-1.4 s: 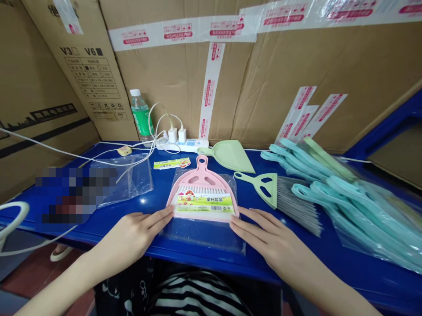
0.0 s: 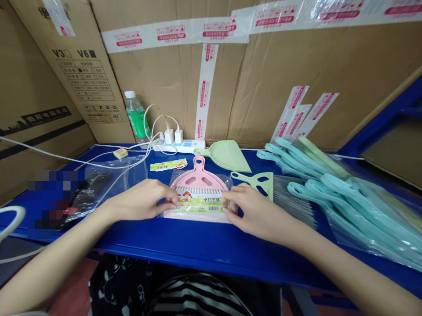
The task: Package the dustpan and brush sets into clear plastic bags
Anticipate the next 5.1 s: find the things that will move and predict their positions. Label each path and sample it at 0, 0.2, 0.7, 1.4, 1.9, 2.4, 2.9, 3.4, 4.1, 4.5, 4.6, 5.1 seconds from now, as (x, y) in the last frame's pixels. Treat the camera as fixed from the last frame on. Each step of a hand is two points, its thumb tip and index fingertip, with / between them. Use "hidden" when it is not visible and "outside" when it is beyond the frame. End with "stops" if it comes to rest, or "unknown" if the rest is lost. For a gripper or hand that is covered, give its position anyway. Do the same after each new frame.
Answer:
left hand: (175, 205)/(174, 213) (177, 202)/(174, 209) (174, 201)/(177, 202) (175, 203)/(197, 206) (171, 200)/(187, 203) (162, 206)/(178, 209) (174, 204)/(169, 209) (170, 207)/(199, 209) (174, 209)/(196, 211) (171, 206)/(189, 210) (170, 205)/(186, 211) (165, 202)/(173, 214)
right hand: (229, 207)/(229, 216) (230, 207)/(227, 211) (230, 206)/(219, 204) (209, 213)/(198, 208) (221, 210)/(212, 213) (232, 208)/(225, 217) (224, 201)/(234, 215) (215, 204)/(210, 209) (215, 206)/(209, 212) (219, 203)/(215, 210) (221, 203)/(217, 210) (226, 200)/(226, 208)

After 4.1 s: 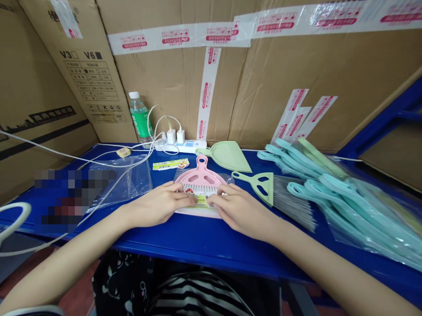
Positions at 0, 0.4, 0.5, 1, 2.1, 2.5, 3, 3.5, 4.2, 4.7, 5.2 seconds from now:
left hand: (177, 205)/(199, 208) (175, 203)/(192, 207) (173, 201)/(189, 208) (169, 199)/(177, 210) (173, 204)/(200, 208) (179, 208)/(199, 208) (178, 200)/(190, 203) (181, 201)/(187, 204) (174, 203)/(204, 207) stops
right hand: (217, 204)/(211, 209) (221, 201)/(217, 207) (223, 200)/(219, 207) (228, 198)/(227, 205) (228, 206)/(198, 202) (222, 209)/(201, 208) (221, 208)/(208, 213) (221, 207)/(213, 213) (222, 204)/(217, 210) (218, 212)/(197, 208) (221, 212)/(198, 208)

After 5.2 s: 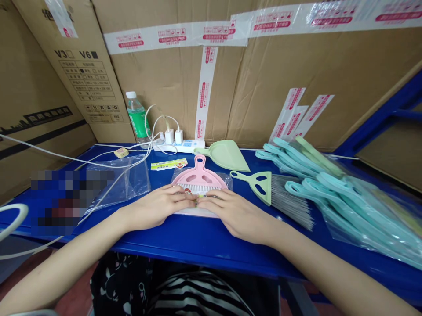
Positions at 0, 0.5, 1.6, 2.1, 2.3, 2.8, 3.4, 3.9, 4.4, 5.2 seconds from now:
pink dustpan and brush set in clear bag: (199, 188) (199, 188) (199, 190) (200, 190) (200, 190) (199, 190) (199, 189) (201, 181) (204, 201) (215, 205)
left hand: (173, 206)/(200, 207) (172, 206)/(197, 207) (171, 202)/(183, 206) (173, 202)/(176, 207) (172, 203)/(188, 204) (166, 199)/(183, 201) (169, 191)/(178, 180) (169, 186)/(174, 190) (163, 181)/(173, 173) (167, 195)/(164, 193)
right hand: (219, 212)/(196, 208) (216, 211)/(199, 209) (226, 201)/(223, 209) (226, 199)/(225, 207) (223, 202)/(215, 206) (218, 204)/(213, 208) (226, 195)/(212, 176) (227, 179)/(233, 157) (223, 186)/(213, 171) (225, 177)/(223, 158)

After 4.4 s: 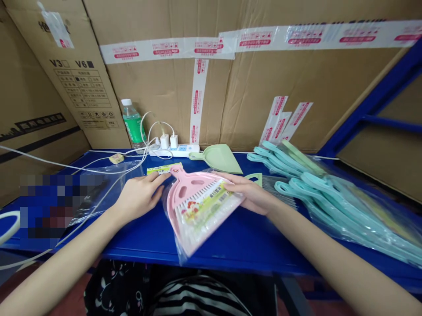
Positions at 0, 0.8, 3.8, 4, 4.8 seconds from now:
pink dustpan and brush set in clear bag: (200, 204) (211, 207) hidden hidden (397, 203)
left hand: (160, 186)/(169, 177) (164, 199)/(161, 198) (184, 205)/(176, 205) (183, 205)/(177, 206) (182, 203)/(174, 208)
right hand: (218, 188)/(207, 174) (219, 180)/(217, 162) unknown

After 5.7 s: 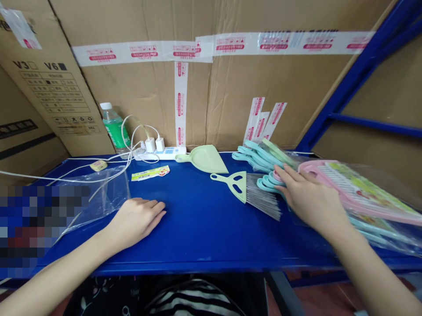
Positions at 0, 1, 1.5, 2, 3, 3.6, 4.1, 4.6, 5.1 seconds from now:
pink dustpan and brush set in clear bag: (356, 191) (351, 197) (364, 206) (367, 212) (346, 198) stops
green brush with gray bristles: (245, 188) (245, 188) (245, 188) (245, 188) (245, 188) (244, 186) (242, 186) (239, 186) (231, 189)
right hand: (279, 180)/(270, 169) (277, 180)/(275, 163) (285, 174)/(289, 156) (281, 176)/(286, 158) (245, 197)/(245, 190) (252, 197)/(246, 193) (242, 185)/(236, 178) (242, 185)/(234, 183) (225, 204)/(220, 182)

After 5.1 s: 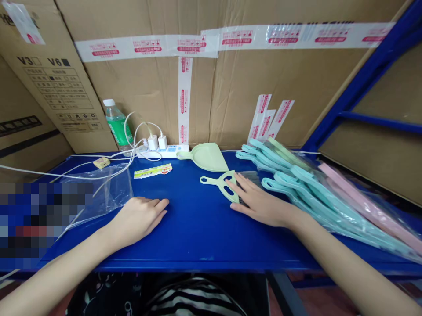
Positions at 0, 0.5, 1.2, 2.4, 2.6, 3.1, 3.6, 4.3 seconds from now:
green brush with gray bristles: (235, 188) (233, 189) (237, 194) (211, 187) (202, 196) (198, 203) stops
green dustpan: (208, 158) (208, 158) (207, 162) (190, 194) (200, 212) (205, 212) stops
left hand: (165, 209)/(163, 211) (173, 195)/(173, 196) (194, 169)/(196, 173) (176, 205)/(181, 211) (189, 220)/(193, 221) (166, 177)/(164, 180) (180, 188)/(169, 198) (180, 193)/(173, 198)
right hand: (229, 203)/(223, 180) (227, 206)/(224, 178) (236, 194)/(229, 195) (202, 182)/(204, 180) (194, 190)/(195, 188) (190, 199)/(189, 197) (187, 198)/(186, 198) (182, 201)/(186, 201)

